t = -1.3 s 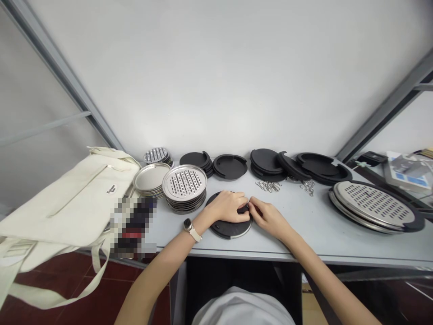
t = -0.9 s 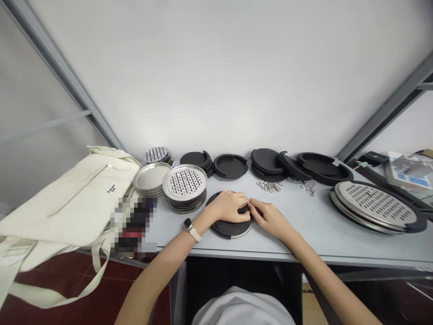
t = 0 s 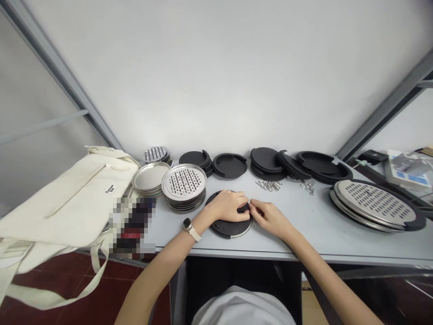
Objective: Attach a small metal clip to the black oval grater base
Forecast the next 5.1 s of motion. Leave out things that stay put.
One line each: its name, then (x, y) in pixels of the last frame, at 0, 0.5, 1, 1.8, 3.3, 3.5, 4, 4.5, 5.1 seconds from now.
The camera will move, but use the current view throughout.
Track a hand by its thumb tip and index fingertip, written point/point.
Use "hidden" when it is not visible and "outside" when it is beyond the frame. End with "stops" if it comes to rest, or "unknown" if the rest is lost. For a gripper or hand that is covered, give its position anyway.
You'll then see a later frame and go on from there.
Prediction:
right hand: (250, 207)/(255, 216) (250, 207)/(254, 215) (250, 206)/(253, 214) (250, 205)/(252, 215) (251, 205)/(255, 214) (251, 204)/(256, 212) (250, 203)/(252, 212) (250, 205)/(249, 212) (250, 205)/(247, 212)

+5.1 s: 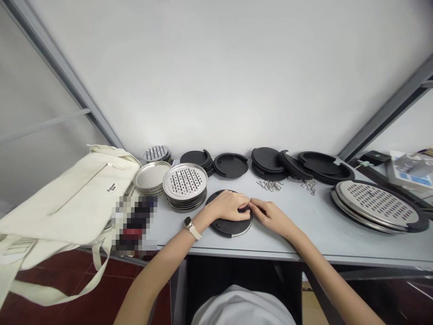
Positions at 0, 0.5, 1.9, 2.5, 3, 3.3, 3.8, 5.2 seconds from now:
left hand: (248, 212)/(240, 210) (248, 212)/(240, 210) (249, 211)/(241, 209) (249, 210)/(241, 207) (246, 205)/(239, 203) (246, 203)/(241, 199) (249, 211)/(246, 206) (251, 209)/(244, 206)
right hand: (251, 205)/(248, 212) (252, 207)/(255, 218) (250, 204)/(252, 210) (250, 202)/(253, 212) (251, 204)/(255, 214) (251, 203)/(256, 213) (251, 203)/(247, 209) (252, 203)/(258, 213)

